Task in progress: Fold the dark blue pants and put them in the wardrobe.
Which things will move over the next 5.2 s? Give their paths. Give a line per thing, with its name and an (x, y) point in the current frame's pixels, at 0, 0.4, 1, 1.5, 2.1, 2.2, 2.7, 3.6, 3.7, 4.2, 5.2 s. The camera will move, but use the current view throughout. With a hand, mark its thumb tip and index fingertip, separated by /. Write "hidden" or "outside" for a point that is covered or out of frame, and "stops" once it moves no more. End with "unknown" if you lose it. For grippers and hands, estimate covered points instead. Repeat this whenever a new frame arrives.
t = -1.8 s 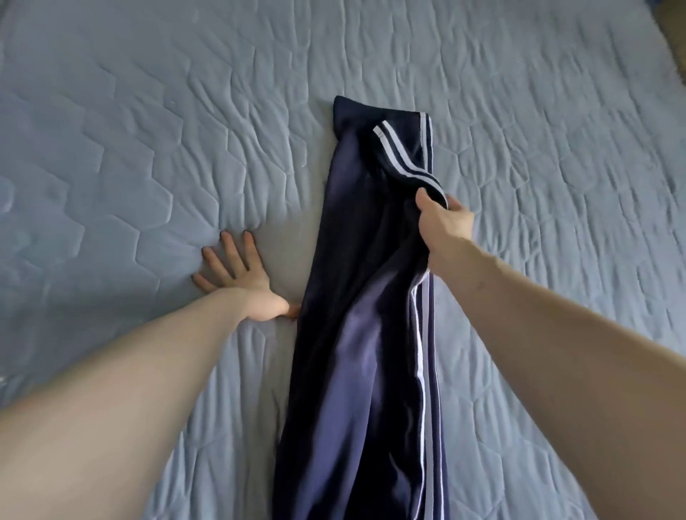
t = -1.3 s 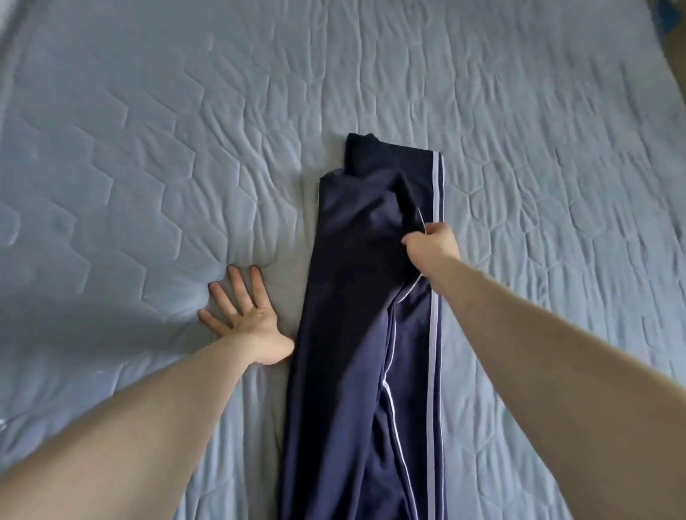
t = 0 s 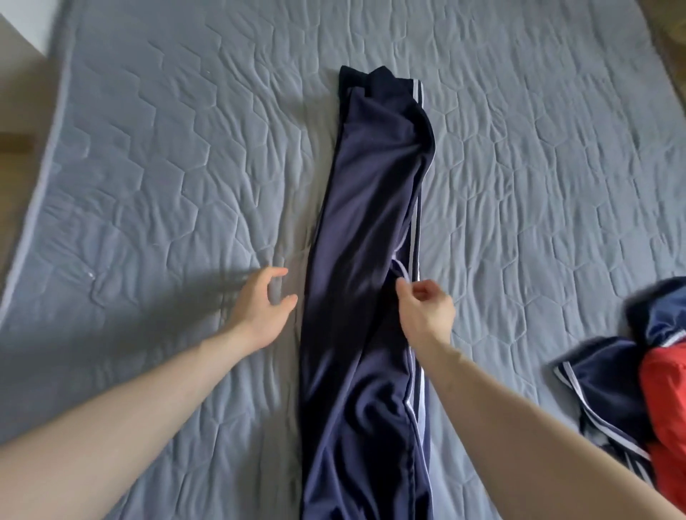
dark blue pants with white side stripes: (362, 311) (367, 310) (372, 307) (362, 333) (370, 298) (374, 249) (366, 207) (350, 436) (348, 458) (363, 327) (374, 404)
left hand: (293, 296)/(286, 273) (305, 454)/(292, 450) outside outside (317, 268)/(328, 276) (337, 177)/(343, 194) (304, 236)/(282, 230) outside outside (310, 260)/(309, 287) (309, 437)/(292, 394)
right hand: (404, 280)/(405, 291) (403, 381)/(424, 384) outside outside (433, 279)/(438, 296) (446, 190)/(451, 199) (408, 245)/(432, 244) outside outside (439, 282)/(438, 305) (435, 377)/(448, 337)

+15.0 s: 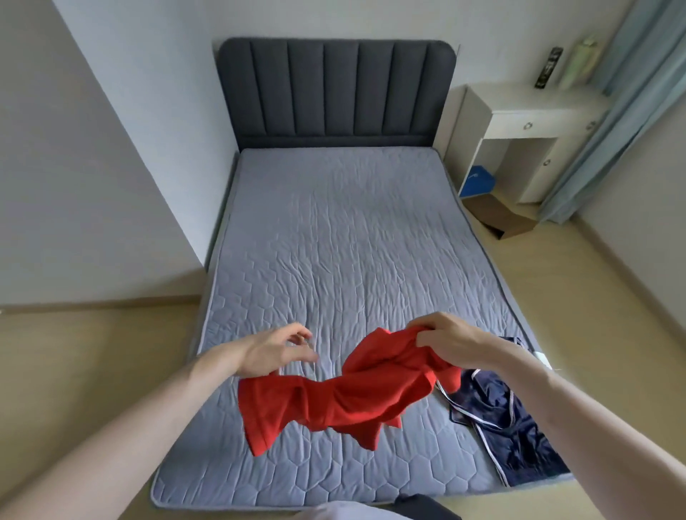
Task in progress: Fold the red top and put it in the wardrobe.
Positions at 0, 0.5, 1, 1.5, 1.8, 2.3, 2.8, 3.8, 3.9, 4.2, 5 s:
red polo top: (348, 395) (389, 332) (353, 306) (387, 258) (371, 200) (335, 330) (336, 387) (338, 382) (338, 379) (339, 371) (358, 369)
left hand: (320, 359)/(318, 336) (337, 272)/(326, 280) (324, 257)/(311, 253) (307, 176)/(296, 183) (285, 137)/(284, 143) (287, 359)/(291, 355) (286, 467)/(296, 464) (295, 434)/(298, 436) (298, 428)/(301, 429) (314, 394)/(315, 397) (376, 348)/(376, 349)
right hand: (421, 339)/(406, 347) (459, 300)/(446, 305) (440, 286)/(432, 274) (437, 174)/(434, 172) (449, 154)/(438, 149) (407, 343)/(384, 333) (382, 442)/(376, 427) (364, 434)/(360, 415) (342, 465)/(335, 437) (354, 433)/(351, 432) (405, 389)/(408, 386)

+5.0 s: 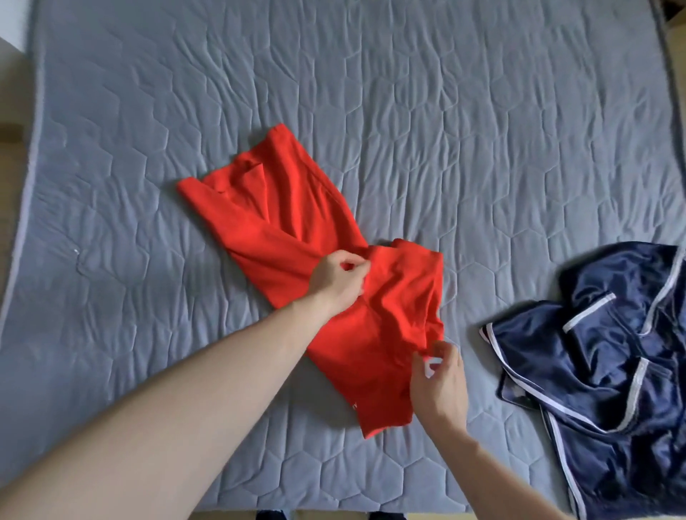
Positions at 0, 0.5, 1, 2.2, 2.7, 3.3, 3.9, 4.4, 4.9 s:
red polo top: (338, 279) (320, 278) (339, 277) (320, 276) (323, 275) (317, 368) (289, 265) (305, 261) (342, 335)
left hand: (367, 265)/(366, 267) (237, 235)/(238, 212) (305, 174)/(304, 160) (301, 364)/(296, 362) (344, 372)/(346, 376) (306, 498)/(311, 504) (228, 217)/(247, 229) (297, 319)/(291, 321) (338, 363)/(328, 361)
right hand: (418, 353)/(426, 347) (338, 333)/(353, 314) (345, 330)/(352, 315) (372, 356)/(359, 341) (377, 362)/(381, 363) (366, 483)/(372, 477) (329, 200)/(329, 213) (313, 304)/(343, 304) (393, 355)/(400, 356)

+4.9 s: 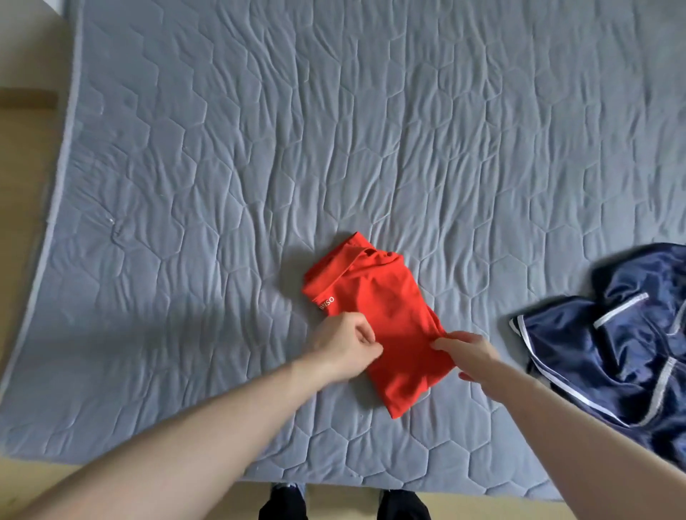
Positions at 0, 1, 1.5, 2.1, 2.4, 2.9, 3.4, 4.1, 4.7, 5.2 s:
red polo top: (381, 319) (377, 353) outside hidden hidden hidden hidden hidden hidden hidden
left hand: (378, 346)/(368, 344) (331, 317)/(329, 310) unknown
right hand: (430, 342)/(436, 343) (437, 344)/(443, 337) outside/(361, 479) unknown

